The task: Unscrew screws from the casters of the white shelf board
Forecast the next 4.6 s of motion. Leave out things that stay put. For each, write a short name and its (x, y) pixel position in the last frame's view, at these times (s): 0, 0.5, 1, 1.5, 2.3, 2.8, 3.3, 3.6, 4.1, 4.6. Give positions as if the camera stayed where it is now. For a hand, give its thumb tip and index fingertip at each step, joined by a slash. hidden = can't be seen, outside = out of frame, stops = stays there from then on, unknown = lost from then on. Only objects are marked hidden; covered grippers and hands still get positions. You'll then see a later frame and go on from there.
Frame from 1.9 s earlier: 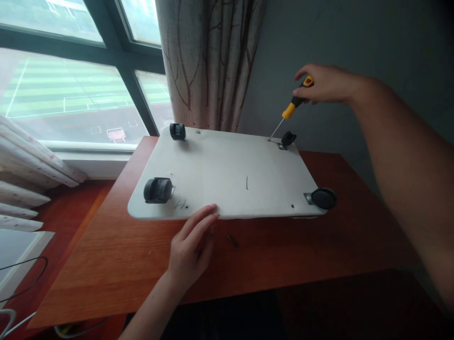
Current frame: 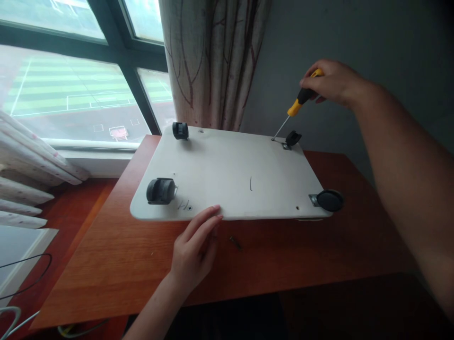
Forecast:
right hand: (299, 85)/(302, 83) (302, 86)/(308, 88) (303, 86)/(309, 86) (305, 84)/(313, 84) (305, 86)/(307, 83) (306, 89)/(313, 84) (302, 84)/(308, 82) (302, 84)/(309, 80) (299, 86)/(308, 76) (301, 83)/(308, 80)

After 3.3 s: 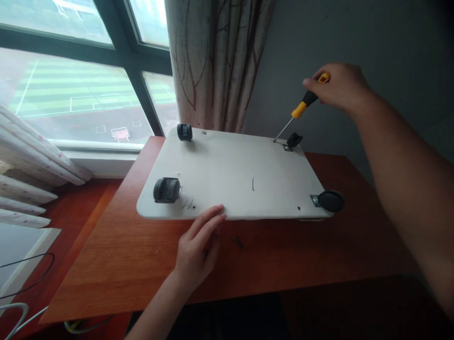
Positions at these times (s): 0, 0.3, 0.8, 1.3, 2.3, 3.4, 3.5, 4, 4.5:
yellow and black screwdriver: (299, 110) (299, 109) (299, 108) (298, 108) hidden (301, 110) (299, 113) (289, 127) (280, 143)
dark metal screw: (275, 141) (275, 141) (274, 141) (274, 141) hidden (268, 158) (264, 160) (250, 181) (240, 202)
left hand: (213, 233)/(226, 219) (213, 234)/(226, 219) (213, 233)/(226, 219) (213, 234)/(226, 219) (213, 233)/(227, 219) (213, 234)/(226, 220) (213, 234)/(227, 219) (216, 233)/(227, 219) (233, 224)/(232, 208)

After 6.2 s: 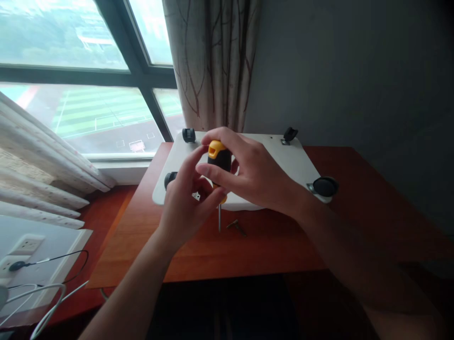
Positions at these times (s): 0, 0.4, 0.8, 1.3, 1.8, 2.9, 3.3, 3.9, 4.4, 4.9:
yellow and black screwdriver: (219, 179) (200, 165) (157, 150) (161, 154) (164, 156) (162, 158) (165, 158) (177, 155) (188, 157) (176, 160)
right hand: (203, 169)/(197, 148) (239, 164)/(231, 131) (369, 161)/(378, 147) (341, 187)/(342, 184) (334, 189)/(332, 185) unknown

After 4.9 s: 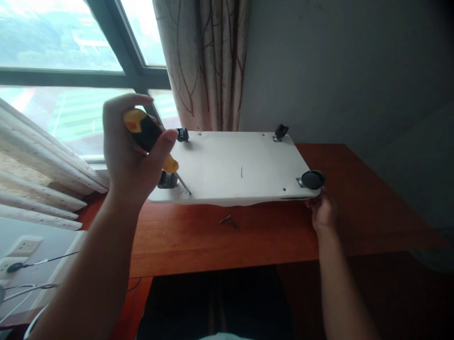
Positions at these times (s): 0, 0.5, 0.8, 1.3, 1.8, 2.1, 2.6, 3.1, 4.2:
yellow and black screwdriver: (163, 156) (163, 154) (161, 156) (172, 155) (174, 160) (170, 153) (165, 155) (172, 157) (172, 155)
left hand: (182, 143)/(145, 106) (157, 131)/(152, 113) (143, 126)/(143, 106) (176, 132)/(155, 111) (176, 136)/(162, 123) (131, 115)/(169, 107) (171, 128)/(140, 121) (137, 119)/(170, 124) (173, 133)/(155, 119)

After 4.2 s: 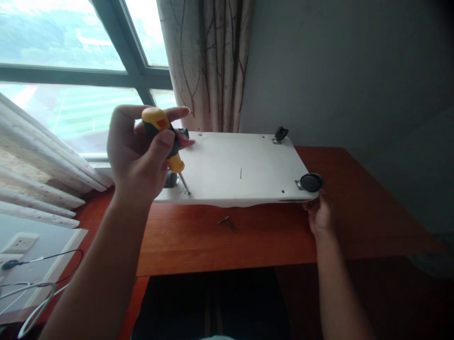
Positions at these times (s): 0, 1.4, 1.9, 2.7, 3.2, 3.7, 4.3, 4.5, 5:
left hand: (173, 133)/(156, 119) (168, 126)/(154, 121) (162, 124)/(150, 122) (172, 122)/(157, 117) (166, 120)/(156, 119) (139, 111)/(163, 117) (132, 107)/(163, 114) (169, 124)/(158, 120) (158, 120)/(161, 118)

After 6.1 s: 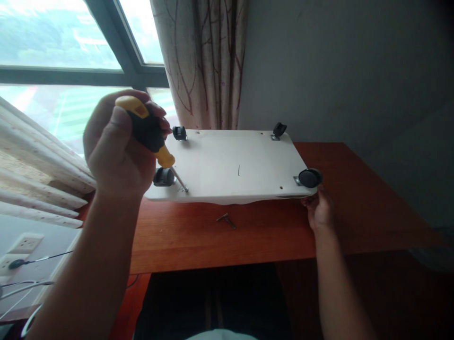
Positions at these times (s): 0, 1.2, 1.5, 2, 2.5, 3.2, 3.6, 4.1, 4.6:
yellow and black screwdriver: (158, 148) (151, 150) (157, 148) (153, 149) (153, 150) (154, 149) (142, 145) (143, 198) (141, 201)
left hand: (116, 107)/(140, 103) (151, 126)/(117, 105) (124, 108)/(145, 107) (119, 108)/(146, 108) (104, 109)/(144, 103) (128, 103)/(141, 108) (105, 79)/(132, 93) (189, 185)/(188, 179) (184, 186)/(186, 184)

